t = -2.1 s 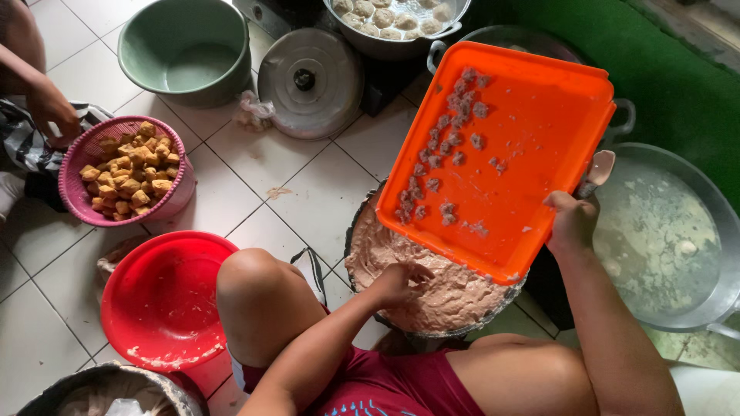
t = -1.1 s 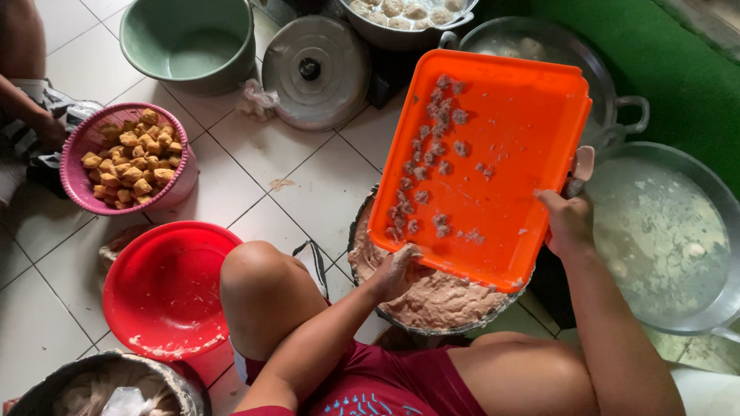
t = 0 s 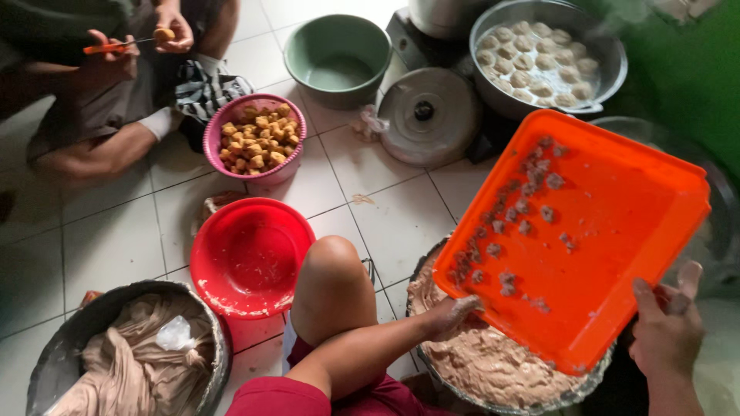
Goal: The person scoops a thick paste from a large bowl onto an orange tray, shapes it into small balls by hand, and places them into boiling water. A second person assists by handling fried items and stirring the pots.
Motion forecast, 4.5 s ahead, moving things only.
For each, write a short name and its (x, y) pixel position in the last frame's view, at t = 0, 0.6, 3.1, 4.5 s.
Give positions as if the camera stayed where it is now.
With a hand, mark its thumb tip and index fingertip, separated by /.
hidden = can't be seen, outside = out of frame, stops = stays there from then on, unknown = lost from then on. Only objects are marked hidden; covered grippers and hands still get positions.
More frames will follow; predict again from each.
orange plastic tray: (569, 239) (559, 230) (543, 223) (550, 235)
small metal scoop spoon: (684, 287) (666, 288) hidden (709, 356)
right hand: (644, 281)/(649, 285) (637, 270)/(639, 274) (612, 253)/(621, 247) (702, 360)/outside

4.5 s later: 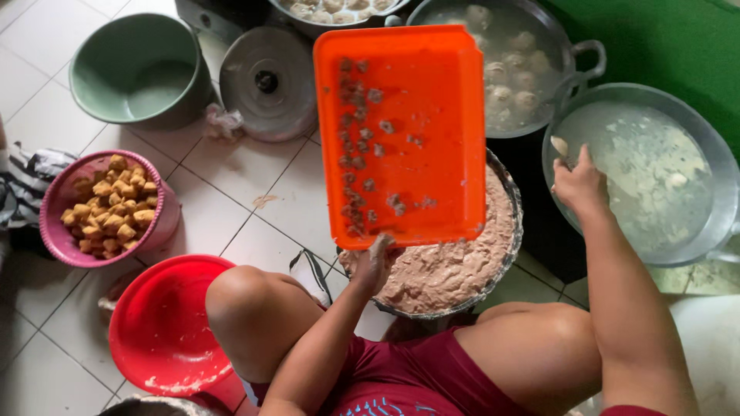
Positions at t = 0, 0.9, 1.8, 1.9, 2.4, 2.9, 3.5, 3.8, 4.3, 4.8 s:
orange plastic tray: (401, 136) (427, 136) (417, 138) (419, 137) (439, 139) (457, 144) (460, 147) (455, 144) (429, 134) (417, 137)
small metal scoop spoon: (561, 153) (438, 151) (479, 136) (481, 135) (472, 136) (439, 150) (432, 148) (434, 152) (464, 136) (463, 141)
left hand: (388, 235)/(395, 232) (392, 239)/(401, 235) (390, 235)/(402, 232) (391, 236)/(402, 232) (398, 240)/(404, 240) (403, 243)/(409, 237) (402, 245)/(405, 238) (401, 243)/(406, 242) (395, 238)/(401, 234) (391, 237)/(399, 231)
right hand: (556, 160)/(587, 144) (433, 163)/(440, 151) (474, 151)/(486, 137) (477, 149)/(489, 134) (470, 151)/(479, 138) (449, 164)/(447, 129) (449, 157)/(447, 142) (448, 159)/(449, 147) (467, 150)/(472, 127) (466, 154)/(469, 130)

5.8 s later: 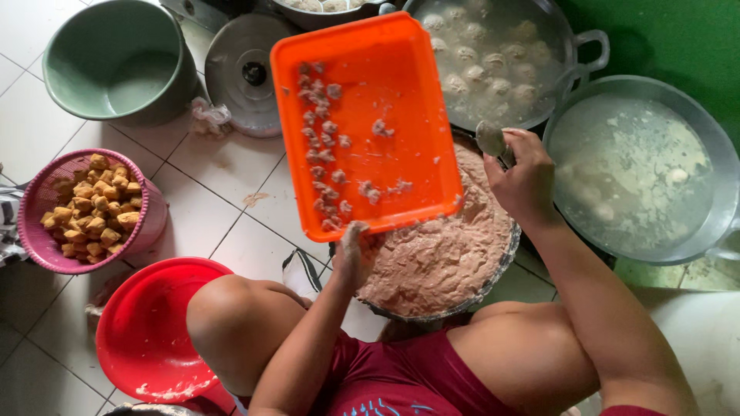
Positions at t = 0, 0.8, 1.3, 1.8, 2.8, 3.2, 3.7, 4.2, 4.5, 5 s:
orange plastic tray: (367, 125) (197, 142) (233, 184) (242, 179) stops
small metal scoop spoon: (495, 143) (530, 153) (535, 151) (560, 145) (578, 151) (577, 152) (526, 147) (477, 147) (530, 158) (560, 204)
left hand: (363, 224)/(367, 220) (197, 211)/(217, 211) (227, 238)/(242, 238) (234, 235)/(240, 232) (228, 236)/(234, 236) (217, 231)/(224, 229) (183, 172)/(189, 163) (328, 191)/(325, 156) (328, 233)/(343, 199) (329, 225)/(337, 197)
right hand: (489, 152)/(500, 137) (521, 172)/(532, 172) (525, 174)/(529, 168) (546, 162)/(554, 159) (561, 164)/(568, 164) (559, 166)/(564, 166) (517, 160)/(527, 159) (472, 152)/(486, 149) (532, 162)/(538, 163) (548, 201)/(569, 203)

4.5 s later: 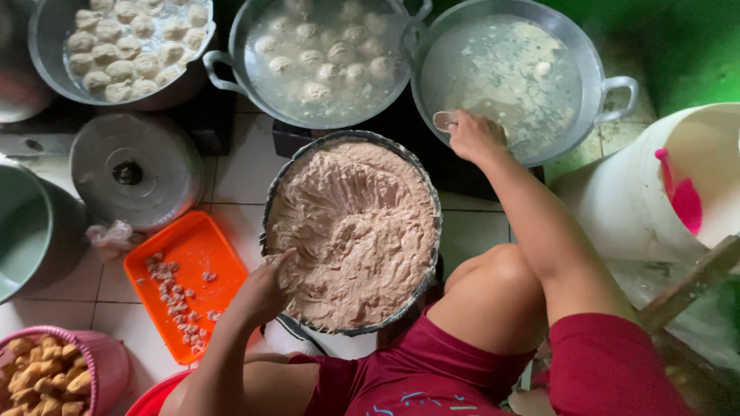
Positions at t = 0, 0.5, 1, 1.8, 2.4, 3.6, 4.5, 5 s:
small metal scoop spoon: (449, 122) (497, 149) (494, 133) (485, 172) hidden hidden (250, 229) (288, 231)
large dark bowl of pink meat paste: (351, 231) (351, 231) (351, 231) (351, 231) (364, 236) (242, 242) (220, 244) (220, 244)
left hand: (295, 289)/(294, 248) (293, 280)/(287, 248) (280, 288)/(288, 251) (314, 251)/(309, 233) (286, 254)/(266, 250) (158, 289)/(149, 286) (212, 249)/(187, 231) (226, 269)/(208, 253)
right hand: (452, 126)/(458, 123) (486, 150)/(505, 142) (494, 142)/(505, 131) (466, 180)/(479, 186) (426, 232)/(419, 238) (327, 221)/(318, 229) (251, 264)/(252, 208) (627, 307)/(706, 303)

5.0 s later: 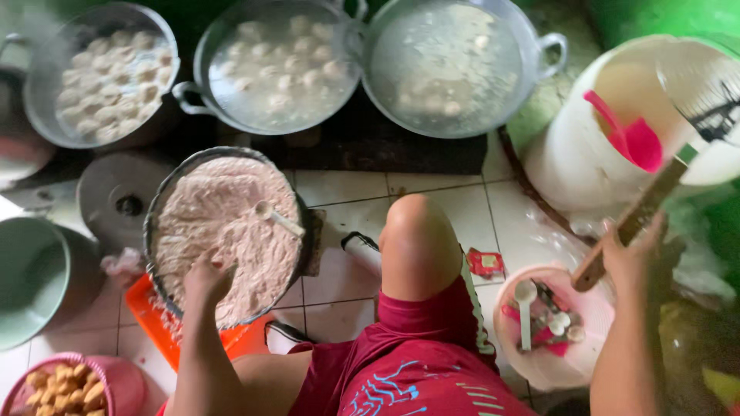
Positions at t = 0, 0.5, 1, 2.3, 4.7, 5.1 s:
wire skimmer with wooden handle: (665, 183) (565, 262) (209, 88) (25, 97) hidden hidden
left hand: (234, 260)/(215, 249) (235, 262)/(227, 241) (238, 258)/(230, 269) (231, 262)/(222, 253) (257, 268)/(251, 260) (260, 263)/(258, 260)
right hand: (603, 227)/(669, 208) (596, 214)/(622, 200) (334, 105)/(330, 77) (151, 118)/(123, 89) unknown

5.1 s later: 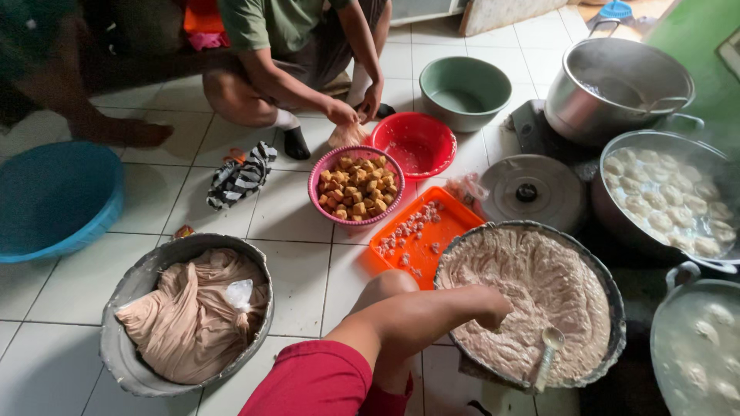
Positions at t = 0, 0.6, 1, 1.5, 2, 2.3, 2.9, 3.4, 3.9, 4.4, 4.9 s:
left hand: (493, 325)/(492, 320) (499, 336)/(523, 318) (508, 332)/(529, 310) (513, 337)/(535, 316) (513, 338)/(533, 314) (537, 302)/(554, 291) (515, 301)/(507, 296) (492, 323)/(514, 311) stops

